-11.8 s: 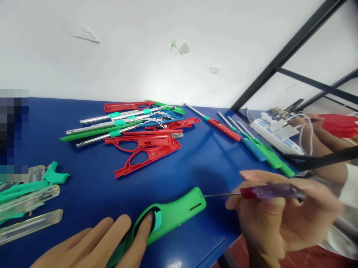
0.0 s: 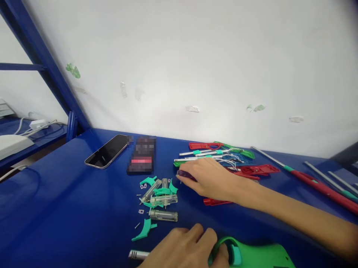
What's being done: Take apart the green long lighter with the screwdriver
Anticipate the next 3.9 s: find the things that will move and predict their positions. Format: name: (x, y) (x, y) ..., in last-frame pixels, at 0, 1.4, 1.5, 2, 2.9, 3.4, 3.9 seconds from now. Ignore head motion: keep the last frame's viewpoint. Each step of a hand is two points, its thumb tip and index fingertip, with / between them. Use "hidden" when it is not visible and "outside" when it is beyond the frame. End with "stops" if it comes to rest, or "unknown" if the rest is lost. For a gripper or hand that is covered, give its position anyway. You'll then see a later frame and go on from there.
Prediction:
small purple-handled screwdriver: (187, 176) (274, 200) stops
green long lighter: (241, 255) (236, 245) (235, 245) (246, 254) (242, 260) (238, 257) (242, 265)
right hand: (180, 176)/(185, 180) (275, 252)/(260, 235) (276, 247)/(262, 234) (282, 252)/(267, 241) outside/(272, 253) outside/(272, 254) outside

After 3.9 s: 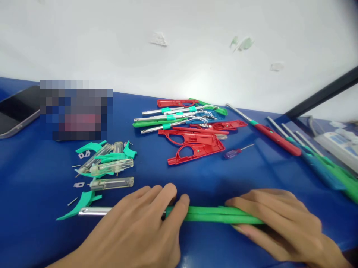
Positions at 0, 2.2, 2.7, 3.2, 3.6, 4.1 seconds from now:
green long lighter: (197, 214) (213, 220) (205, 218) (199, 208) (205, 205) (207, 209)
clear lighter fuel tank: hidden hidden hidden (234, 206) (232, 198) (237, 199)
right hand: (244, 221)/(231, 210) (238, 225)/(227, 202) (224, 217)/(221, 187) (231, 211)/(219, 195) (233, 200)/(220, 189) (243, 200)/(228, 190)

